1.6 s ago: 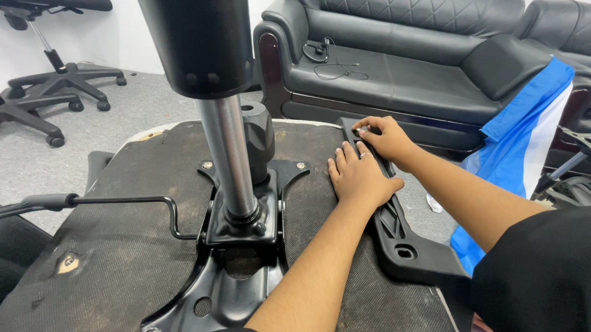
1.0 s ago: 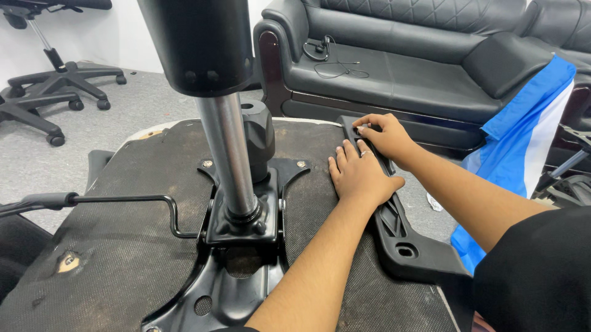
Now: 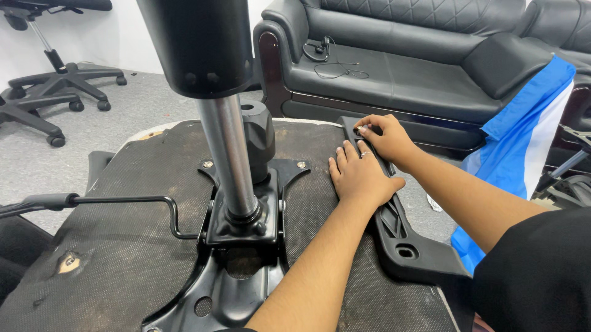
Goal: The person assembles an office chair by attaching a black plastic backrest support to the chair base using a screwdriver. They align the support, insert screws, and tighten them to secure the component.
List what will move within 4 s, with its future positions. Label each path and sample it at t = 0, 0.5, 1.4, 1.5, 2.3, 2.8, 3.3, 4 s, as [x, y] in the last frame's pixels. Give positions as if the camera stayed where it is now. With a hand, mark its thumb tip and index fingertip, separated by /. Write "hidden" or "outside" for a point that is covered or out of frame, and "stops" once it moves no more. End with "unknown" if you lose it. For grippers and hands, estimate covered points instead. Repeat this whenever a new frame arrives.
small silver screw: [359, 130] [358, 131] [359, 127] [359, 127] [359, 126] [362, 127] [369, 122] [376, 151]
black-handled screwdriver: hidden hidden hidden hidden [378, 129] [378, 128] [389, 125] [420, 192]
left hand: [402, 184]/[357, 140] [402, 184]/[356, 138] [402, 184]/[356, 139] [402, 184]/[356, 138] [402, 183]/[357, 139] [403, 183]/[358, 140] [403, 184]/[359, 140] [392, 164]/[365, 150]
right hand: [360, 133]/[358, 129] [357, 135]/[362, 132] [361, 133]/[359, 124] [360, 133]/[360, 128] [359, 130]/[354, 126] [363, 129]/[357, 127] [372, 116]/[371, 118] [375, 142]/[375, 153]

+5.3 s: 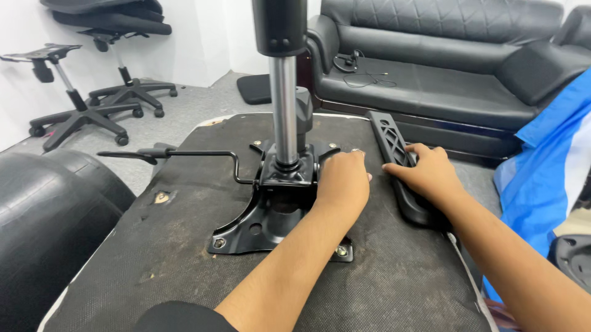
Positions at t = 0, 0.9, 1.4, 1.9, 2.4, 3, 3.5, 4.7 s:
black plastic chair armrest: [416, 201] [414, 200] [415, 198] [425, 202] [472, 200] [487, 190] [492, 173] [414, 155]
small silver screw: hidden [141, 255] outside hidden hidden hidden hidden hidden
black-handled screwdriver: hidden hidden hidden hidden [466, 160] [466, 169] [471, 139] [385, 122]
left hand: [368, 173]/[359, 166] [125, 269]/[141, 249] outside [149, 216]/[166, 223] [328, 299]/[326, 252] [325, 300]/[325, 256] [332, 247]/[334, 234] [334, 91]/[342, 82]
right hand: [386, 171]/[409, 148] [396, 171]/[400, 149] [396, 174]/[403, 148] [396, 183]/[424, 161] [432, 173]/[444, 145] [435, 157]/[438, 134] [442, 144]/[445, 116] [378, 151]/[373, 120]

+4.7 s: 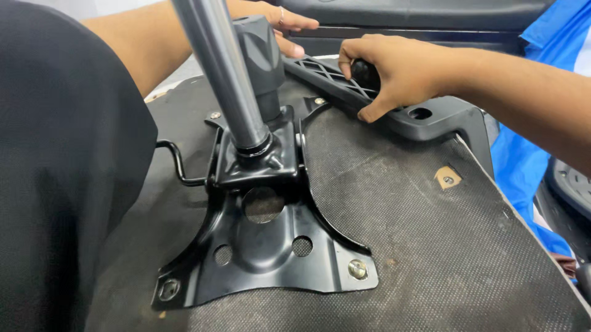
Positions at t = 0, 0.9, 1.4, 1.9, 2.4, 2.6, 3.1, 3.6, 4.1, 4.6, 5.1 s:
black plastic chair armrest: [416, 118] [438, 121] [343, 57] [195, 83] [98, 114] [88, 121] [77, 175] [104, 187] [128, 191] [152, 194] [148, 185]
black-handled screwdriver: [369, 77] [405, 98] [404, 113] [419, 122] [390, 154] [378, 193] [369, 220] [370, 223] [386, 222] [385, 220] [395, 216]
left hand: [293, 42]/[301, 27] [305, 97]/[296, 82] [278, 95]/[262, 77] [188, 93]/[151, 85] [87, 107]/[56, 106] [66, 125]/[42, 130] [78, 199]/[68, 213] [116, 198]/[100, 204] [142, 199]/[131, 196] [152, 210]/[135, 190] [149, 160]/[148, 154]
right hand: [365, 120]/[353, 77] [324, 117]/[298, 102] [328, 140]/[312, 126] [338, 144]/[330, 125] [352, 146]/[351, 138] [349, 168]/[359, 171] [297, 240]/[291, 231] [304, 240]/[301, 230] [323, 244]/[320, 234] [320, 239]/[316, 231] [315, 241]/[314, 229]

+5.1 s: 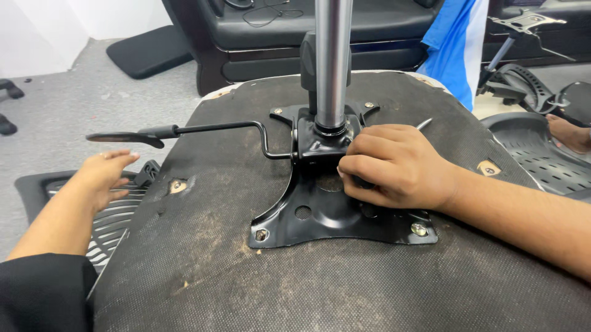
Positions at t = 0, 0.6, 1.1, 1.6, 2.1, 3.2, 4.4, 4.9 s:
black-handled screwdriver: [402, 146] [417, 151] [422, 150] [417, 149] [416, 145] [415, 136] [495, 101] [525, 120]
left hand: [137, 158]/[132, 154] [100, 19]/[127, 13] outside outside outside [339, 36]/[329, 51] [361, 199]/[344, 180] [356, 199]/[360, 172]
right hand: [343, 179]/[346, 166] [348, 181]/[351, 171] [349, 192]/[350, 181] [347, 187]/[349, 175] [345, 188]/[347, 177] [346, 197]/[340, 182] outside outside

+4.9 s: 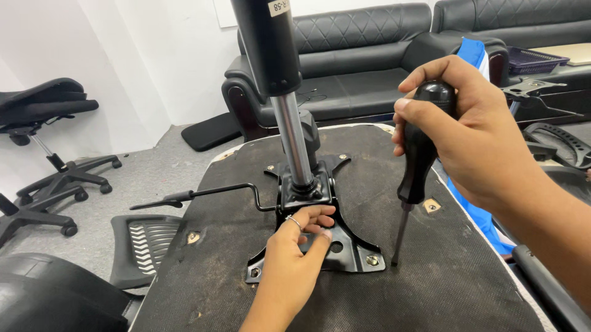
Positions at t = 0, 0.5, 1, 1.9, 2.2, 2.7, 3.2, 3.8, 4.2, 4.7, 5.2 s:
black-handled screwdriver: [415, 175] [440, 169] [475, 83] [425, 169] [407, 170] [391, 164] [409, 150] [398, 162] [405, 159] [405, 162] [403, 167]
left hand: [327, 235]/[331, 215] [402, 301]/[359, 148] [410, 296]/[405, 135] [384, 250]/[367, 187] [395, 257]/[400, 224] [391, 232]/[396, 226] [370, 271]/[365, 243] [360, 280]/[360, 247] [361, 261]/[370, 252] [363, 262]/[375, 254] [364, 265]/[371, 256]
right hand: [403, 106]/[404, 94] [425, 138]/[448, 72] [427, 148]/[418, 109] [403, 140]/[421, 81] [380, 134]/[405, 86] [377, 158]/[381, 74] [406, 134]/[436, 50] [395, 148]/[415, 72] [407, 147]/[415, 68] [410, 146]/[413, 66] [402, 161]/[407, 85]

